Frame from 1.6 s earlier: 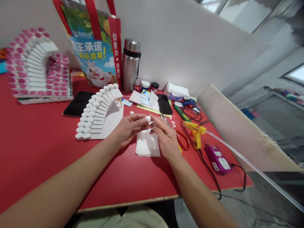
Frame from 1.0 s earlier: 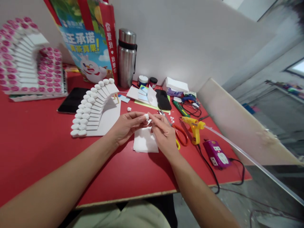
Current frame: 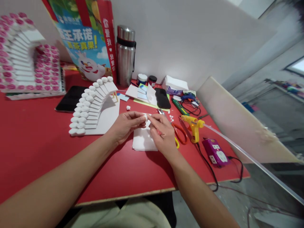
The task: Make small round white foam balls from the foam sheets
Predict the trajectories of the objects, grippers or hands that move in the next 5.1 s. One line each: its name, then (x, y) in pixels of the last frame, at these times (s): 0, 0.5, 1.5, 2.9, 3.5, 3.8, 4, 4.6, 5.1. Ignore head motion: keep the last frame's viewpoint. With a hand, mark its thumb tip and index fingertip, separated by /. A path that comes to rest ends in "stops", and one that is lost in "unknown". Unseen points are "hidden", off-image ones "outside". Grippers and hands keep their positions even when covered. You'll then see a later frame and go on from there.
small round white foam ball: (145, 117) (144, 118) (146, 118) (149, 122) (150, 123) (150, 121) (147, 118) (143, 114) (145, 114)
left hand: (148, 119)/(145, 118) (148, 121)/(144, 119) (149, 121)/(147, 117) (152, 123)/(152, 122) (152, 124)/(150, 123) (152, 125)/(150, 120) (151, 121)/(149, 118) (143, 115)/(141, 112) (143, 116)/(143, 113)
right hand: (153, 126)/(144, 114) (151, 127)/(143, 115) (155, 123)/(149, 118) (150, 122)/(151, 121) (149, 123)/(149, 121) (150, 124)/(150, 119) (152, 124)/(151, 117) (171, 135)/(173, 128) (171, 134)/(173, 128)

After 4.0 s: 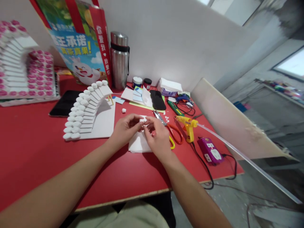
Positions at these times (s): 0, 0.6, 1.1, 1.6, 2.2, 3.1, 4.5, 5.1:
scissors with yellow and red handles: (166, 125) (164, 126) (167, 130) (160, 131) (155, 131) (154, 131) (155, 135) (170, 129)
left hand: (146, 123)/(144, 120) (138, 118)/(136, 114) (138, 118)/(138, 115) (142, 121)/(139, 117) (145, 122)/(142, 118) (145, 121)/(141, 119) (146, 124)/(143, 123) (143, 123)/(143, 118)
right hand: (147, 126)/(146, 119) (166, 136)/(168, 129) (166, 135)/(169, 129) (149, 148)/(156, 127) (146, 148)/(154, 130) (145, 147)/(152, 131) (149, 142)/(153, 134) (163, 133)/(169, 129)

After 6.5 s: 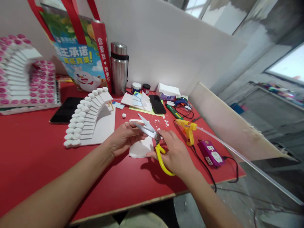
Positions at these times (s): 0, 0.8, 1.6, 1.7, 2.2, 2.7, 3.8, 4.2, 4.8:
scissors with yellow and red handles: (157, 137) (168, 132) (171, 132) stops
right hand: (148, 150)/(157, 132) (167, 137)/(170, 132) (141, 124)/(145, 130) (141, 125)/(144, 130) (146, 123)/(144, 128) (142, 125)/(144, 128) (145, 122)/(145, 131) (146, 124)/(146, 126) (147, 125)/(147, 128)

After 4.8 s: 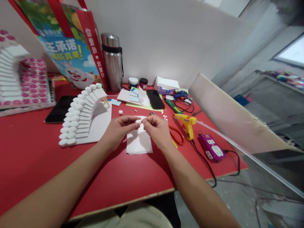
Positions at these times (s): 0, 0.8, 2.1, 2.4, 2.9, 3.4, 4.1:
small round white foam ball: (138, 122) (137, 119) (134, 117) (134, 118) stops
scissors with yellow and red handles: (170, 128) (163, 127) (162, 125) (154, 131) (150, 132) (150, 132) (158, 132)
left hand: (141, 125)/(140, 119) (138, 121)/(137, 118) (135, 119)/(132, 116) (137, 120)/(133, 117) (137, 122)/(134, 119) (138, 122)/(133, 119) (137, 120)/(135, 118)
right hand: (143, 121)/(143, 124) (166, 135)/(164, 127) (158, 136)/(161, 128) (145, 144)/(154, 131) (141, 144)/(151, 131) (141, 143)/(151, 132) (150, 136)/(157, 132)

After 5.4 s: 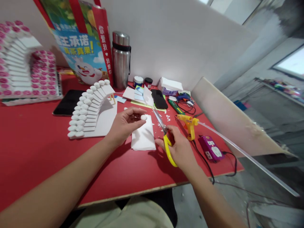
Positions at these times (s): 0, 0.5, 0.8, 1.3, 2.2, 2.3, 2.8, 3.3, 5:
small round white foam ball: (143, 118) (143, 118) (143, 117) (142, 118) (140, 118) (138, 116) (138, 113) (129, 118) (129, 118)
scissors with yellow and red handles: (165, 132) (167, 128) (173, 128) stops
left hand: (147, 121)/(146, 113) (146, 122)/(147, 116) (146, 121)/(144, 115) (144, 120)/(145, 116) (141, 120)/(141, 116) (140, 119)/(139, 116) (141, 114)/(140, 111) (126, 118)/(124, 118) unknown
right hand: (156, 140)/(163, 129) (170, 133)/(172, 129) (144, 118)/(145, 123) (143, 116)/(145, 124) (152, 105)/(144, 120) (153, 104)/(145, 119) (152, 107)/(147, 116) (149, 110)/(146, 118) (143, 119)/(145, 126)

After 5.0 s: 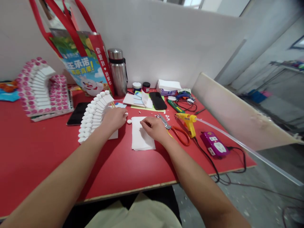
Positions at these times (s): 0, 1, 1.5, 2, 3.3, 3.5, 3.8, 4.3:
thin white foam sheet: (143, 134) (143, 134) (141, 132) (146, 118) (139, 122) stops
right hand: (141, 122)/(143, 128) (137, 131)/(140, 129) (142, 131)/(140, 131) (149, 115)/(148, 116) (148, 120)/(143, 115) (149, 119)/(144, 117) (146, 119)/(142, 114) (149, 119)/(145, 115)

